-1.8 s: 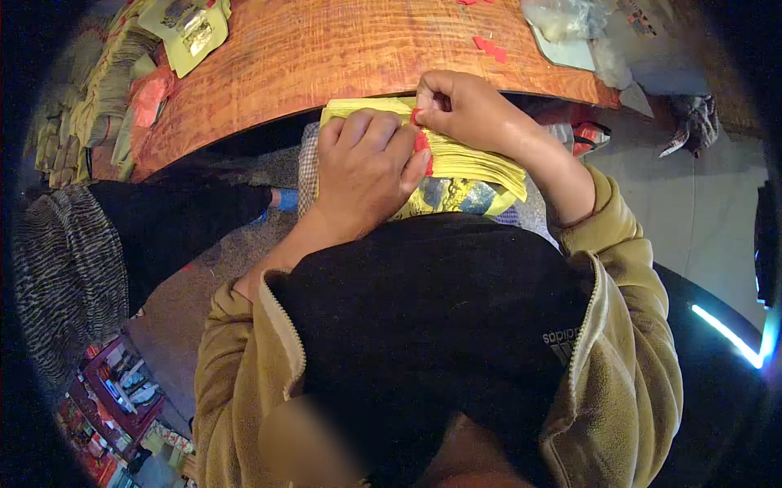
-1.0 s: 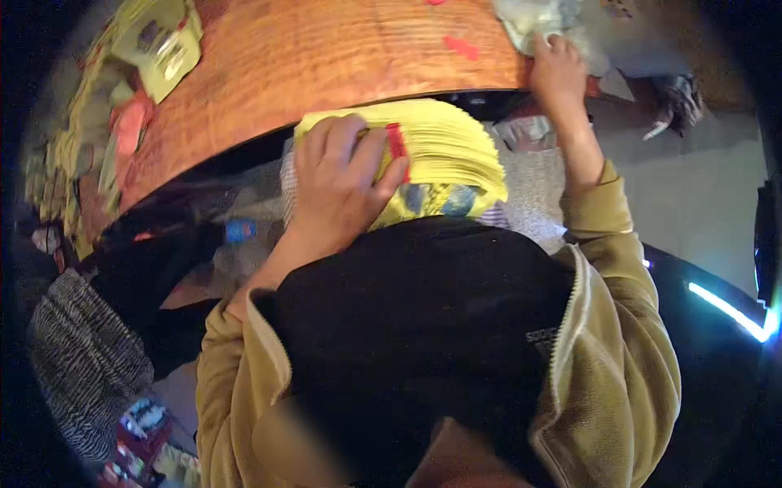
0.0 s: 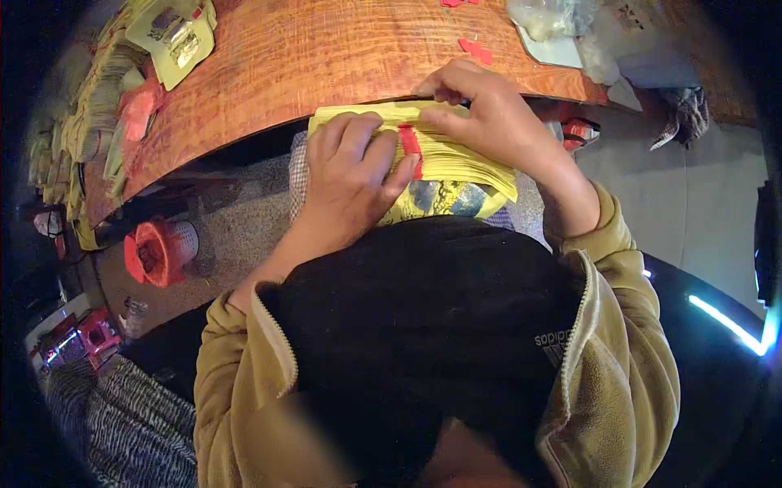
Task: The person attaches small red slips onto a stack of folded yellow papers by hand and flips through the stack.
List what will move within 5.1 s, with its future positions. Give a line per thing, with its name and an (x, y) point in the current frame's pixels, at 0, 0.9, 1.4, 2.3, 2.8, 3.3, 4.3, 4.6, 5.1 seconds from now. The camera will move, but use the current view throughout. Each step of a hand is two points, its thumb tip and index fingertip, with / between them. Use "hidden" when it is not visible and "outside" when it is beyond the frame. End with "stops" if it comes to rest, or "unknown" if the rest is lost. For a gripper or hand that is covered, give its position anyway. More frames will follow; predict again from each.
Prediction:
small red paper slip: hidden hidden (463, 67) (463, 67) (463, 67) (464, 67) (410, 126) (421, 131) (420, 128)
left hand: (403, 164)/(393, 137) (403, 161)/(398, 134) (404, 160)/(398, 133) (405, 164)/(397, 143) (408, 165)/(403, 136) (405, 162)/(399, 127) (407, 174)/(400, 155) (411, 172)/(408, 141) (412, 169)/(404, 132)
right hand: (429, 113)/(431, 90) (459, 53)/(452, 33) (476, 69)/(483, 45) (410, 121)/(395, 99) (404, 115)/(393, 98) (467, 79)/(469, 75) (409, 121)/(419, 108) (486, 69)/(492, 56) (497, 59)/(507, 54)

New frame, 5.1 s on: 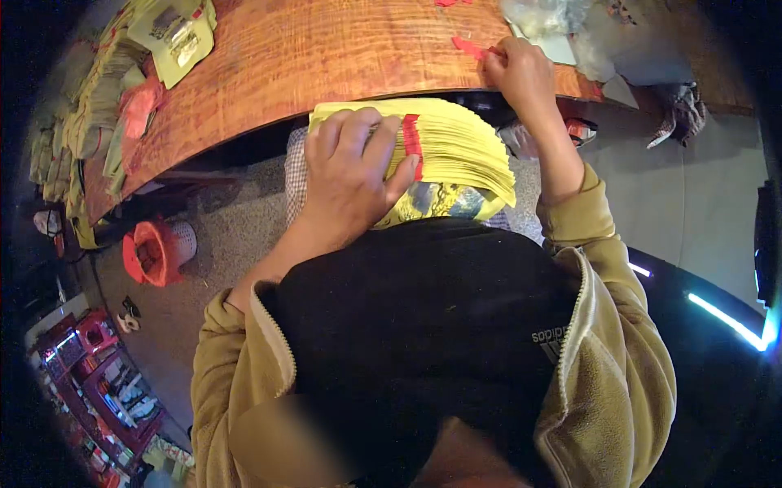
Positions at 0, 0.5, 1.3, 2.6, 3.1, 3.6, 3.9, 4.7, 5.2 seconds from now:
small red paper slip: (495, 51) (423, 100) (405, 117) hidden hidden hidden hidden hidden hidden
small red paper slip: hidden hidden (478, 52) (405, 119) hidden hidden hidden hidden hidden
small red paper slip: hidden hidden hidden hidden (485, 54) (397, 118) (399, 119) hidden hidden
right hand: (490, 55)/(500, 51) (422, 102)/(436, 109) (481, 59)/(485, 57) (446, 84)/(446, 68) (490, 55)/(498, 51) (404, 112)/(417, 108) (460, 69)/(464, 68) (398, 116)/(410, 111) (549, 66)/(553, 60)

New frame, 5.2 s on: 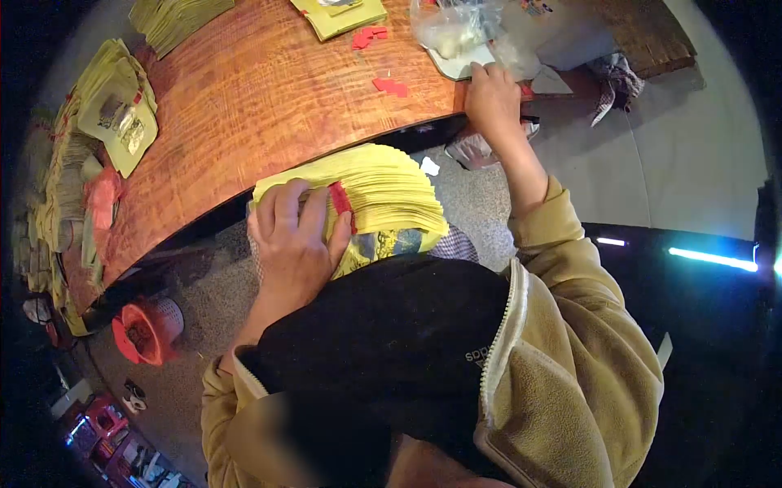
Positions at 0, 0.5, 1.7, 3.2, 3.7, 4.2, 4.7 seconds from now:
small red paper slip: hidden hidden (376, 90) (372, 83) (329, 173) stops
left hand: (340, 216)/(324, 185) (335, 213)/(327, 189) (338, 220)/(326, 202) (336, 217)/(325, 188) (338, 210)/(328, 193) (337, 216)/(329, 185) (342, 216)/(327, 184)
right hand: (471, 82)/(474, 74) (454, 80)/(458, 79) (351, 148)/(359, 136) (382, 98)/(380, 86) (335, 173)/(346, 167) (366, 92)/(367, 80) (350, 43)/(353, 28)

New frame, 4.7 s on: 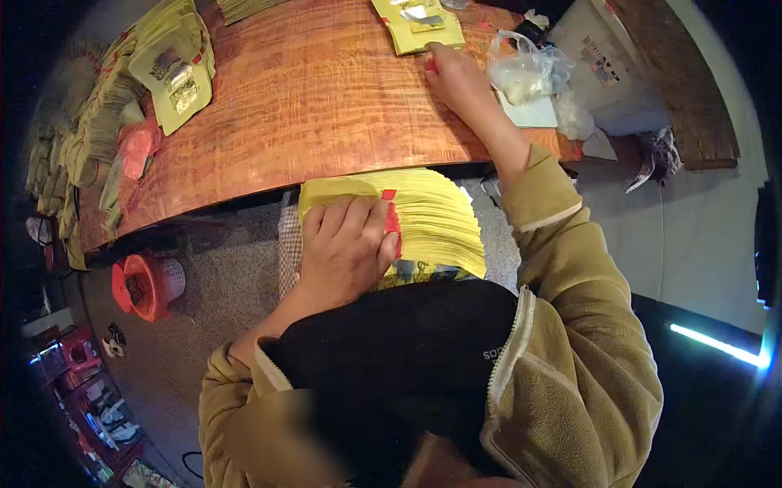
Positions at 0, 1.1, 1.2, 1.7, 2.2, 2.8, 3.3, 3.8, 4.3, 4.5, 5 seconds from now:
small red paper slip: hidden hidden (445, 122) (427, 146) (382, 193) (385, 199) hidden hidden hidden hidden hidden
small red paper slip: hidden hidden hidden hidden hidden hidden hidden hidden (456, 121) (390, 185) (382, 196)
right hand: (426, 65)/(433, 51) (452, 132)/(447, 116) (456, 133)/(453, 119) (422, 151)/(427, 153) (392, 190)/(400, 178) (460, 134)/(456, 117) (390, 192)/(401, 187) (411, 169)/(401, 150) (455, 119)/(462, 112) (395, 187)/(405, 184) (457, 150)/(463, 139)

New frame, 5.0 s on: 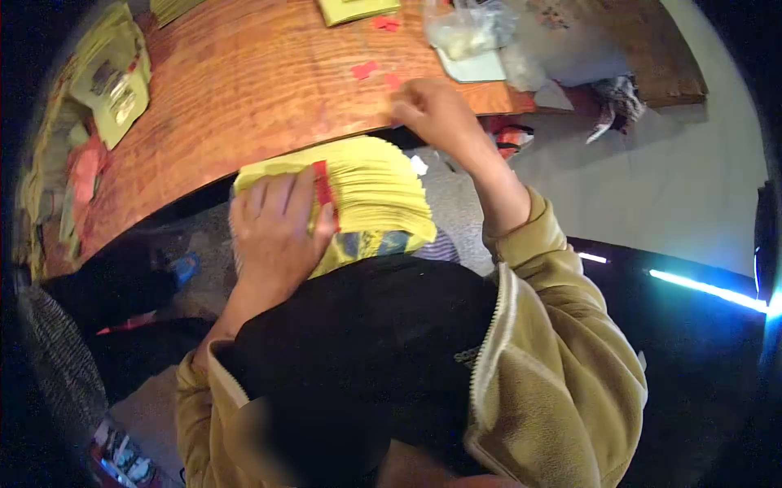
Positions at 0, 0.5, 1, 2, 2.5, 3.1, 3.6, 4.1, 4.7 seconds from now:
small red paper slip: (392, 81) (392, 81) (389, 79) (319, 167) hidden hidden hidden hidden hidden
small red paper slip: hidden hidden hidden hidden (390, 80) (321, 178) (327, 180) hidden hidden
small red paper slip: hidden hidden hidden hidden hidden hidden (394, 79) (318, 172) (319, 169)
left hand: (325, 208)/(313, 174) (323, 207)/(310, 174) (329, 211)/(321, 183) (328, 207)/(315, 176) (325, 207)/(316, 182) (328, 215)/(319, 197) (330, 213)/(319, 188) (330, 211)/(321, 191) (325, 210)/(312, 180)
right hand: (397, 110)/(403, 99) (482, 83)/(481, 74) (412, 99)/(399, 79) (361, 123)/(355, 100) (386, 81)/(392, 74) (326, 169)/(322, 145) (397, 83)/(395, 71) (323, 168)/(331, 161) (396, 93)/(399, 85)

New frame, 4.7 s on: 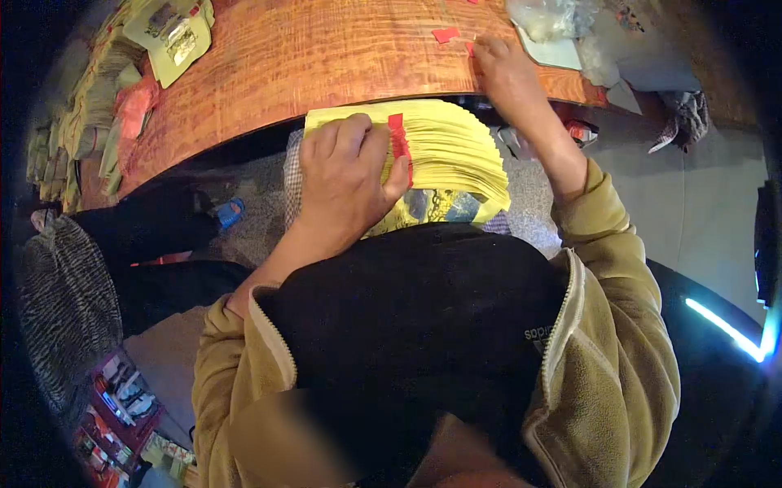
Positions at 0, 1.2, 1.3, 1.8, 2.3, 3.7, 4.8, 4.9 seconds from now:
small red paper slip: (472, 51) (394, 118) (394, 118) hidden hidden hidden hidden hidden
small red paper slip: hidden (471, 45) (471, 45) (475, 46) (389, 124) hidden hidden hidden
right hand: (478, 62)/(480, 55) (401, 118)/(406, 108) (432, 90)/(427, 74) (479, 39)/(486, 38) (394, 123)/(406, 117) (394, 109)/(407, 108) (393, 117)/(405, 113) (393, 120)/(403, 114)

